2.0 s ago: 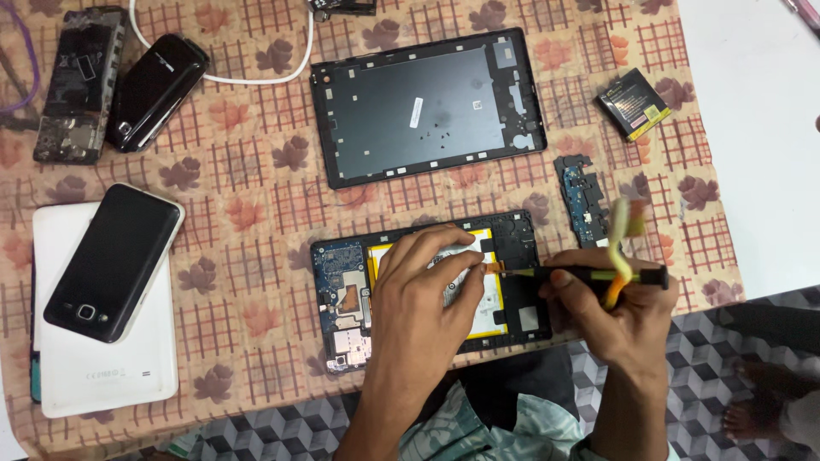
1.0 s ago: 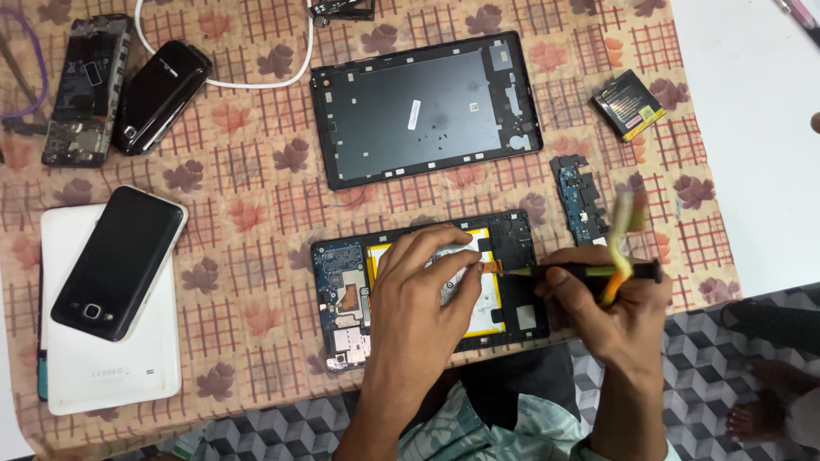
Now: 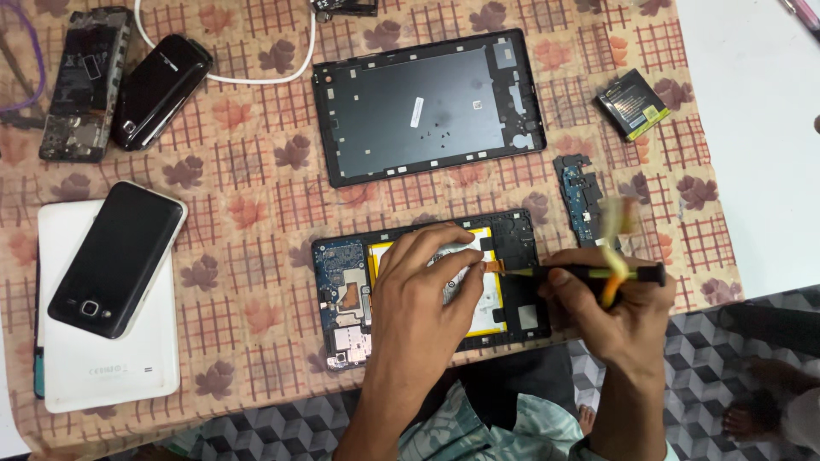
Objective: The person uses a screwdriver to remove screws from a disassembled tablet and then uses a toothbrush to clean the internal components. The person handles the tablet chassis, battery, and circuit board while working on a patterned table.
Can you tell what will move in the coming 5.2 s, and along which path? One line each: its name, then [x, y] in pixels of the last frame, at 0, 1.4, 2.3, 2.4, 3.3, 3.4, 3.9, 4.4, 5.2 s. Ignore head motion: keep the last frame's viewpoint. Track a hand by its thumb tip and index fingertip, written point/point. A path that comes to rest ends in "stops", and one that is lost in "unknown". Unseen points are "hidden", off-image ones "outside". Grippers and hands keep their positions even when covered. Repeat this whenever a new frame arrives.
black and green screwdriver: [583, 273] [584, 268] [593, 158] stops
yellow and orange toothbrush: [611, 257] [621, 251] [534, 298] [534, 320] [532, 317] [522, 312] [518, 316] [520, 316] [592, 281]
left hand: [476, 267]/[475, 255] [476, 267]/[475, 255] [480, 263]/[478, 251] [479, 262]/[477, 249] [480, 258]/[472, 241] [480, 258]/[473, 243] [476, 258]/[473, 249] [480, 262]/[477, 251] [488, 269]/[473, 218]
right hand: [560, 272]/[556, 259] [564, 271]/[560, 259] [558, 352]/[548, 314] [548, 365]/[535, 324] [549, 380]/[532, 324] [546, 380]/[524, 323] [537, 381]/[511, 320] [533, 370]/[510, 309] [613, 314]/[601, 276]

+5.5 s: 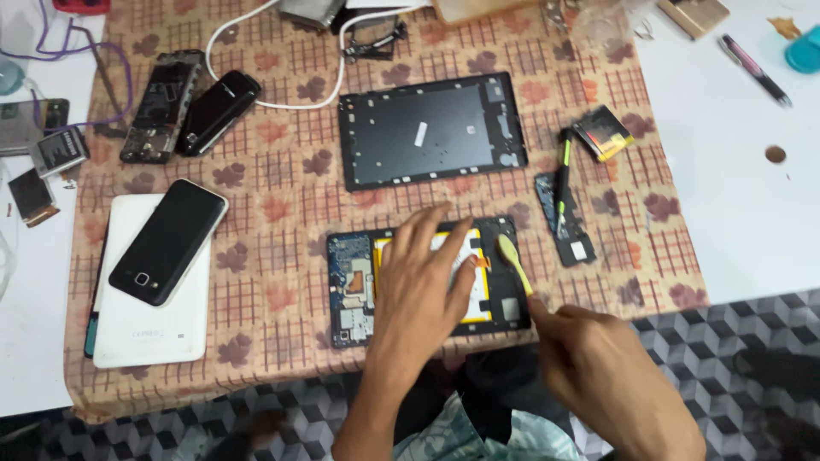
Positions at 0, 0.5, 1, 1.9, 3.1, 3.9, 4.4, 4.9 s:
yellow and orange toothbrush: [530, 293] [540, 250] [529, 256] [530, 270] [509, 243] [543, 248] [515, 258] [535, 253]
left hand: [471, 260]/[463, 218] [470, 253]/[454, 213] [471, 255]/[454, 215] [474, 259]/[456, 221] [472, 250]/[453, 212] [475, 253]/[452, 202] [473, 254]/[463, 218] [475, 254]/[464, 219]
right hand: [542, 334]/[527, 293] [574, 284]/[542, 249] [565, 293]/[539, 263] [547, 320]/[534, 285] [534, 302]/[518, 260] [545, 306]/[534, 255] [528, 307]/[513, 246] [547, 310]/[537, 250]

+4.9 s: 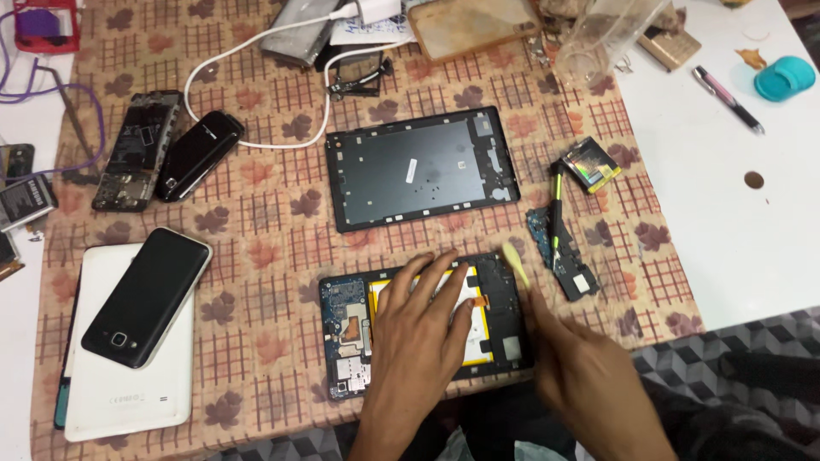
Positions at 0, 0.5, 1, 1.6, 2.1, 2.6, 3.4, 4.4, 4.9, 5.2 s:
black and green screwdriver: [556, 214] [556, 214] [567, 208] [800, 155] [790, 146] [788, 189] [791, 163] [665, 194] stops
yellow and orange toothbrush: [532, 297] [549, 357] [534, 303] [485, 267] [488, 265] [479, 265] [478, 273] [543, 342] [535, 305] [525, 338]
left hand: [473, 304]/[460, 268] [477, 309]/[470, 269] [459, 307]/[460, 286] [446, 289]/[441, 288] [443, 290]/[439, 289] [436, 292]/[434, 288] [434, 301]/[432, 298] [480, 328]/[482, 286] [476, 318]/[477, 295] [475, 317]/[476, 297]
right hand: [548, 355]/[533, 293] [572, 413]/[554, 357] [555, 223]/[590, 252] [727, 152]/[723, 148] [731, 137]/[726, 145] [714, 185]/[705, 188] [726, 153]/[722, 185] [550, 372]/[542, 319] [547, 337]/[543, 299] [541, 366]/[525, 321]

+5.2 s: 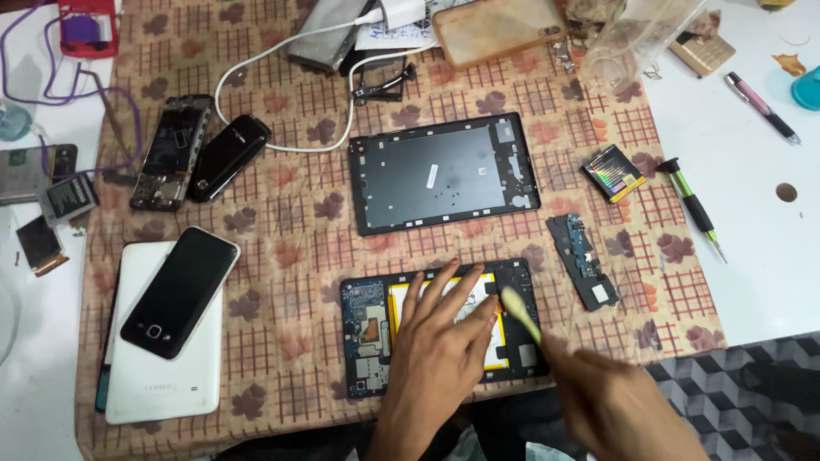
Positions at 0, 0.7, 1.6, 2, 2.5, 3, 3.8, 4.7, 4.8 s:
yellow and orange toothbrush: [542, 343] [536, 365] [556, 354] [537, 345] [576, 402] [555, 342] [559, 305] [516, 306] [528, 303]
left hand: [492, 322]/[493, 301] [493, 317]/[491, 301] [490, 317]/[491, 290] [461, 343]/[496, 270] [468, 337]/[516, 301] [493, 328]/[493, 309] [495, 326]/[494, 309] [508, 391]/[495, 307] [504, 391]/[497, 307]
right hand: [558, 372]/[542, 326] [553, 402]/[538, 343] [574, 399]/[561, 354] [556, 393]/[545, 349] [586, 428]/[572, 387] [555, 365]/[541, 297] [563, 351]/[555, 293] [533, 355]/[522, 286] [543, 361]/[531, 298]

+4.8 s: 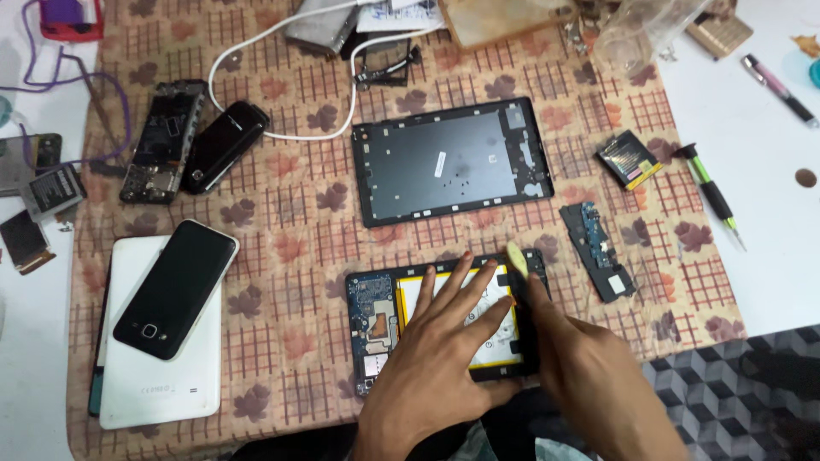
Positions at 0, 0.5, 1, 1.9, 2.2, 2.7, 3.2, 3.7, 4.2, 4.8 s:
yellow and orange toothbrush: [536, 298] [545, 345] [550, 382] [605, 359] [577, 343] [578, 378] [566, 382] [545, 347] [582, 346] [564, 295]
left hand: [514, 390]/[506, 304] [518, 376]/[501, 297] [515, 375]/[503, 296] [517, 377]/[504, 295] [515, 376]/[502, 296] [517, 365]/[498, 291] [515, 369]/[499, 291] [519, 372]/[500, 292] [517, 367]/[498, 291] [516, 363]/[496, 288]
right hand: [550, 357]/[538, 293] [570, 401]/[552, 337] [573, 420]/[550, 364] [625, 374]/[616, 351] [605, 376]/[593, 342] [602, 424]/[575, 350] [589, 426]/[565, 358] [580, 413]/[558, 349] [607, 404]/[587, 350] [580, 344]/[571, 290]

